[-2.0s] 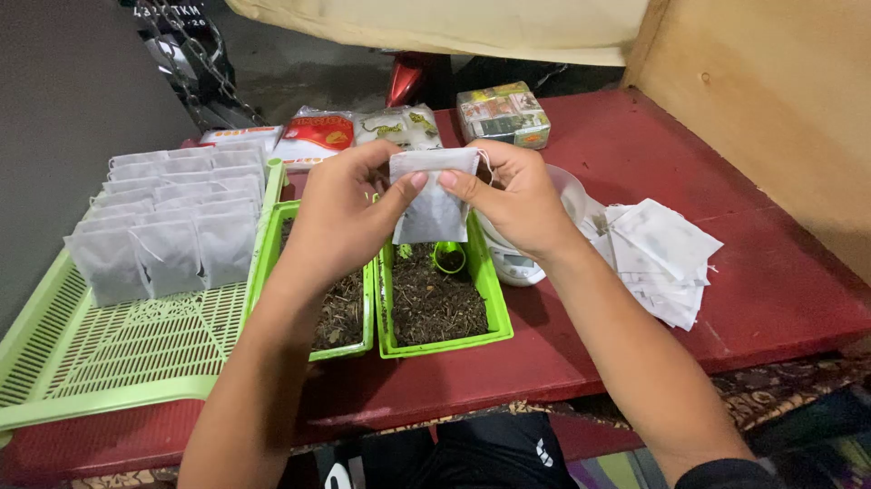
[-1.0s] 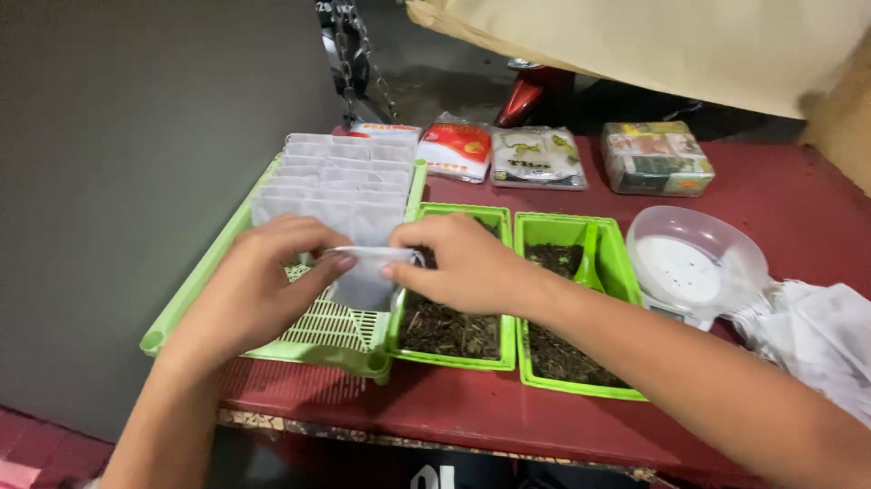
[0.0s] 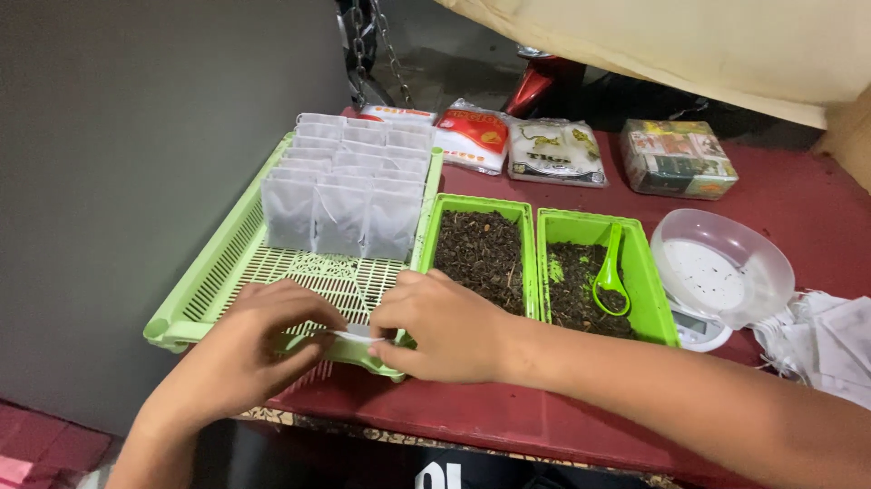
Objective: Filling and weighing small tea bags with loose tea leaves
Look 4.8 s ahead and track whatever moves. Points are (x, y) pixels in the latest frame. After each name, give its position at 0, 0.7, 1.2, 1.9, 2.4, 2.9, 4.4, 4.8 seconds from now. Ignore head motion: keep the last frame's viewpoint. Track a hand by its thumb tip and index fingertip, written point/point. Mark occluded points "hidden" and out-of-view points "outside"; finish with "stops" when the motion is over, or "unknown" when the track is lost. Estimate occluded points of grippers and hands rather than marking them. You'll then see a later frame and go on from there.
white drawstring tea bag: hidden hidden hidden hidden outside outside (634, 231) (626, 243)
left hand: (322, 345)/(338, 343) (365, 229)/(370, 224) (531, 183)/(520, 183) (845, 290)/(838, 282) outside outside (620, 241)/(591, 248) (628, 242)/(604, 262)
right hand: (370, 354)/(388, 353) (412, 203)/(420, 206) (545, 179)/(546, 180) outside outside outside (651, 260)/(665, 238) (639, 259)/(647, 240)

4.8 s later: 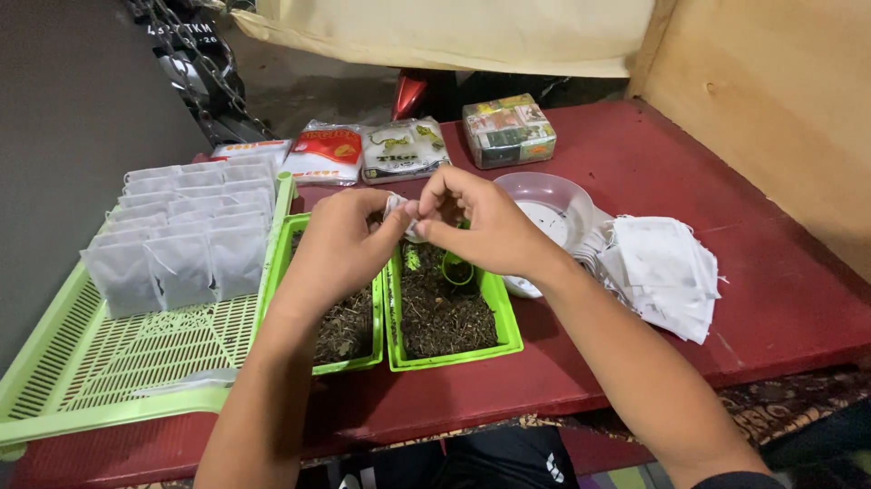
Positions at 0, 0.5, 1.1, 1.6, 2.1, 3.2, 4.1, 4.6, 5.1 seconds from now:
white drawstring tea bag: (406, 217) (413, 225) (408, 237) (416, 225) (414, 219) (397, 212) (395, 205) (386, 194) (386, 196)
green plastic scoop: (457, 266) (457, 266) (457, 266) (457, 266) (457, 266) (457, 266) (459, 237) (434, 289) (437, 267)
left hand: (407, 216)/(398, 239) (409, 220)/(399, 237) (395, 218)/(387, 244) (430, 245)/(413, 227) (409, 249)/(408, 212) (395, 238)/(380, 209) (402, 230)/(380, 209) (400, 213)/(373, 192) (399, 222)/(370, 197)
right hand: (419, 228)/(421, 210) (426, 223)/(419, 207) (432, 221)/(420, 229) (439, 229)/(435, 223) (428, 222)/(428, 217) (464, 234)/(453, 225) (456, 210)/(456, 213) (417, 267)/(421, 278) (425, 235)/(434, 248)

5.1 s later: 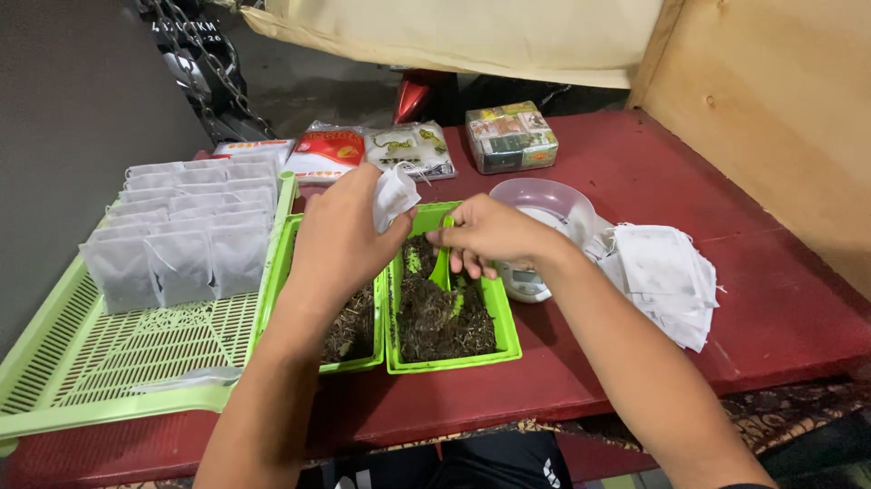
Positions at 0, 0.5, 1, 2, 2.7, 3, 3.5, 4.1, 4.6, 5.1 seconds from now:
white drawstring tea bag: (393, 197) (399, 216) (416, 236) (417, 234) (411, 229) (415, 235) (417, 239) (410, 229) (415, 235) (410, 240)
green plastic scoop: (441, 269) (472, 221) (468, 204) (454, 207) (476, 189) (464, 203) (447, 211) (463, 197) (445, 211) (435, 220)
left hand: (406, 223)/(378, 198) (402, 248)/(385, 213) (421, 269)/(407, 229) (424, 266)/(407, 225) (418, 262)/(399, 223) (422, 265)/(406, 226) (424, 268)/(411, 230) (416, 254)/(401, 222) (420, 264)/(407, 225) (424, 262)/(409, 238)
right hand: (431, 237)/(439, 251) (486, 168)/(487, 180) (485, 158)/(485, 170) (456, 171)/(452, 185) (503, 143)/(498, 155) (476, 160)/(473, 171) (446, 185)/(439, 195) (488, 150)/(483, 165) (446, 181)/(441, 195) (428, 201)/(422, 213)

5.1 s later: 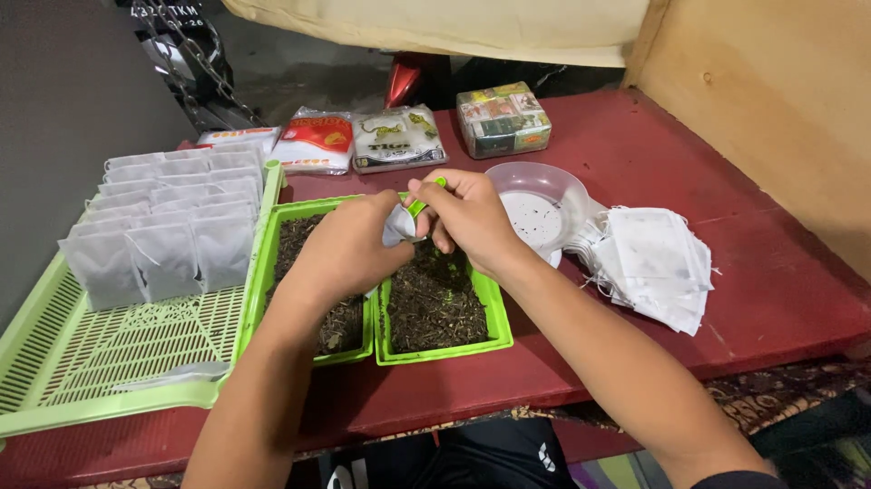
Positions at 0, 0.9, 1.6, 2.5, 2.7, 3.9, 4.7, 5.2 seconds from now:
white drawstring tea bag: (397, 227) (407, 220) (409, 222) (402, 215) (410, 222) (408, 216) (398, 210) (391, 201)
green plastic scoop: (418, 205) (438, 195) (439, 192) (452, 184) (431, 196) (456, 180) (468, 168) (426, 253)
left hand: (412, 250)/(396, 225) (408, 249)/(389, 219) (411, 252)/(396, 213) (400, 243)/(382, 216) (409, 252)/(394, 217) (410, 247)/(393, 212) (402, 240)/(383, 206) (398, 226)/(378, 201)
right hand: (414, 186)/(408, 199) (446, 161)/(441, 172) (447, 156)/(442, 169) (475, 134)/(469, 148) (439, 163)/(434, 175) (483, 127)/(478, 140) (498, 115)/(489, 129) (433, 219)/(429, 229)

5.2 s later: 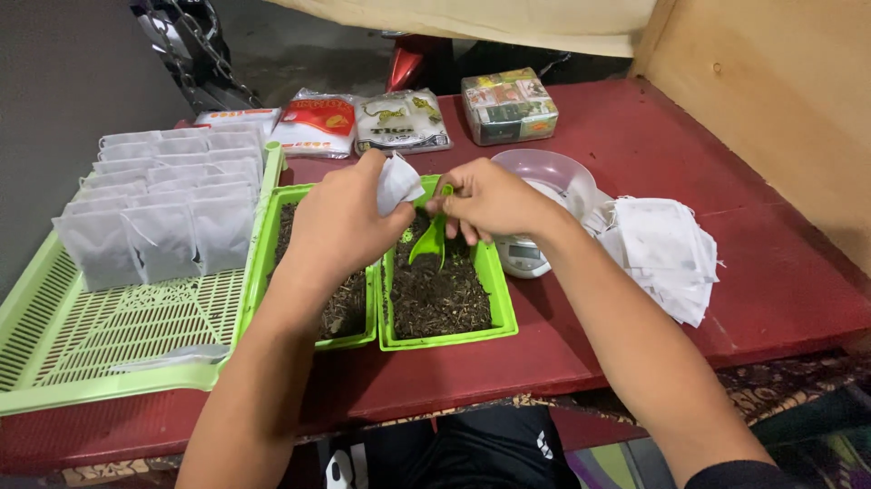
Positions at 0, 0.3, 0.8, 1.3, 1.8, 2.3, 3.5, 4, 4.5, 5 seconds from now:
white drawstring tea bag: (397, 185) (397, 182) (398, 182) (400, 186) (410, 203) (413, 208) (410, 212) (406, 206) (415, 216) (409, 208)
green plastic scoop: (431, 239) (425, 261) (427, 249) (466, 192) (464, 173) (448, 180) (450, 180) (460, 173) (446, 183) (459, 170)
left hand: (405, 211)/(383, 185) (404, 207)/(382, 181) (408, 207)/(384, 188) (412, 212)/(395, 182) (425, 234)/(404, 191) (427, 239)/(409, 199) (415, 242)/(400, 205) (411, 239)/(393, 205) (418, 245)/(404, 208) (413, 239)/(397, 205)
right hand: (440, 205)/(435, 215) (414, 231)/(418, 242) (423, 209)/(427, 221) (486, 132)/(482, 144) (491, 118)/(487, 134) (456, 136)/(454, 154) (460, 131)/(456, 148) (484, 116)/(480, 132) (454, 140)/(448, 155) (482, 115)/(477, 130)

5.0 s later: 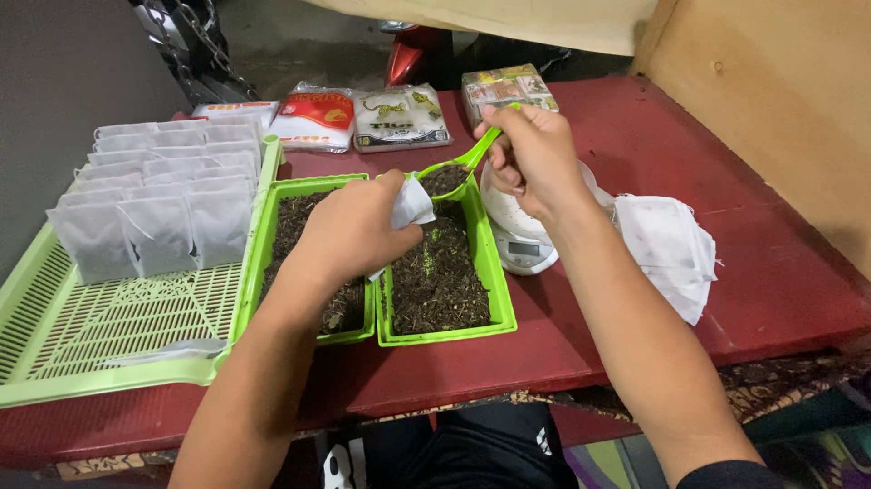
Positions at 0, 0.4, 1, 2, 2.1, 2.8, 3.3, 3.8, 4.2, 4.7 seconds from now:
white drawstring tea bag: (411, 204) (399, 191) (399, 187) (393, 176) (393, 174) (390, 174) (397, 183) (411, 203) (411, 210) (411, 211)
green plastic scoop: (461, 166) (452, 189) (453, 211) (446, 269) (442, 271) (425, 239) (465, 176) (463, 174) (447, 180) (448, 177)
left hand: (414, 234)/(399, 200) (408, 216)/(385, 191) (405, 212)/(389, 186) (407, 198)/(385, 176) (406, 198)/(384, 176) (406, 193)/(382, 173) (408, 208)/(392, 182) (418, 234)/(402, 194) (424, 237)/(406, 196) (417, 239)/(401, 195)
right hand: (486, 110)/(481, 125) (464, 144)/(457, 156) (456, 181)/(450, 192) (412, 223)/(424, 218) (411, 229)/(423, 221) (419, 193)/(423, 214) (492, 111)/(487, 131) (492, 111)/(483, 130) (456, 137)/(449, 156) (459, 131)/(453, 149)

